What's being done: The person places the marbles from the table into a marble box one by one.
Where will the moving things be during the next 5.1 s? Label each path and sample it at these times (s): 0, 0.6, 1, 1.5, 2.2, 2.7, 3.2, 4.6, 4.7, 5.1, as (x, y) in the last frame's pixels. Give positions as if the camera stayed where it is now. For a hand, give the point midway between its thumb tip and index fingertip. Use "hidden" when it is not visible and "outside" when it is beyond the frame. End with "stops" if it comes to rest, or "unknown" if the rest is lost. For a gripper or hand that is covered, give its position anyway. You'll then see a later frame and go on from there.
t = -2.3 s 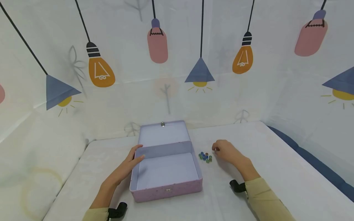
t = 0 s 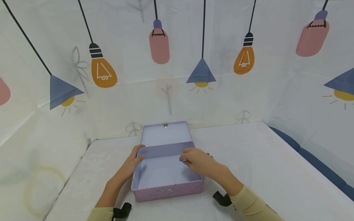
teal glass marble: (183, 160) (175, 169) (178, 173) (178, 173) (144, 170) stops
right hand: (183, 165) (173, 173) (178, 177) (181, 178) (174, 171) (180, 161) (193, 146) (205, 150) (206, 151) (208, 154)

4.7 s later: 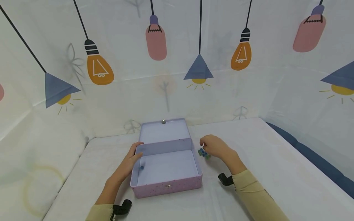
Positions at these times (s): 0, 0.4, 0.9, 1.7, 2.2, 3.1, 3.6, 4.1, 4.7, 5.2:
reddish-brown glass marble: hidden (204, 150) (203, 149) (203, 148) (204, 144) (190, 145) (183, 151) (178, 157) (176, 165) (178, 170)
right hand: (204, 148) (206, 150) (206, 153) (205, 150) (204, 146) (189, 149) (181, 155) (177, 161) (175, 169) (181, 174)

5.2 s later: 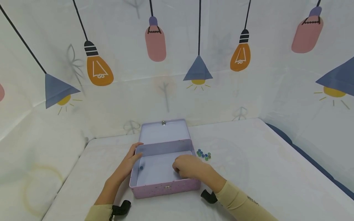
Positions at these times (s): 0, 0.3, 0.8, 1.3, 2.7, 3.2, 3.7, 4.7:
reddish-brown glass marble: (177, 171) (177, 170) (140, 170) stops
green glass marble: (209, 154) (209, 154) (209, 154) (209, 154) (209, 154) (207, 153) (207, 152) (206, 146)
right hand: (180, 175) (180, 175) (179, 165) (184, 153) (210, 155) (209, 155) (209, 154) (207, 148)

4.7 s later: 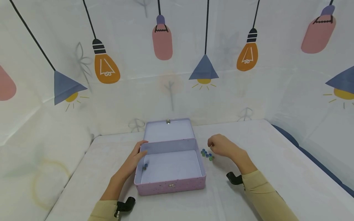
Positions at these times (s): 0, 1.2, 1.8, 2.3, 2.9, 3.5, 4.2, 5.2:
green glass marble: (211, 145) (198, 145) (191, 150) (186, 157) (181, 162) (179, 166) (181, 167) (144, 174)
right hand: (212, 148) (196, 149) (189, 153) (185, 161) (180, 165) (180, 170) (182, 171) (183, 159)

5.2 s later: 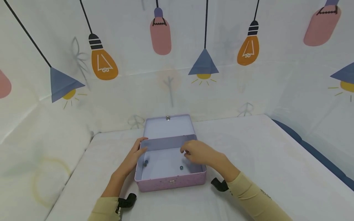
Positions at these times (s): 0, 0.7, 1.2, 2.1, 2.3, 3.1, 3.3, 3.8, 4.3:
right hand: (184, 156) (189, 147) (195, 140) (210, 147) stops

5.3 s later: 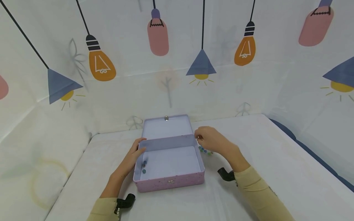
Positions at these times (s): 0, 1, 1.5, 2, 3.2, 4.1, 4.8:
blue glass marble: (199, 137) (182, 149) (177, 159) (181, 167) (172, 166) stops
right hand: (198, 140) (182, 153) (178, 164) (184, 169) (179, 158) (199, 143) (214, 151)

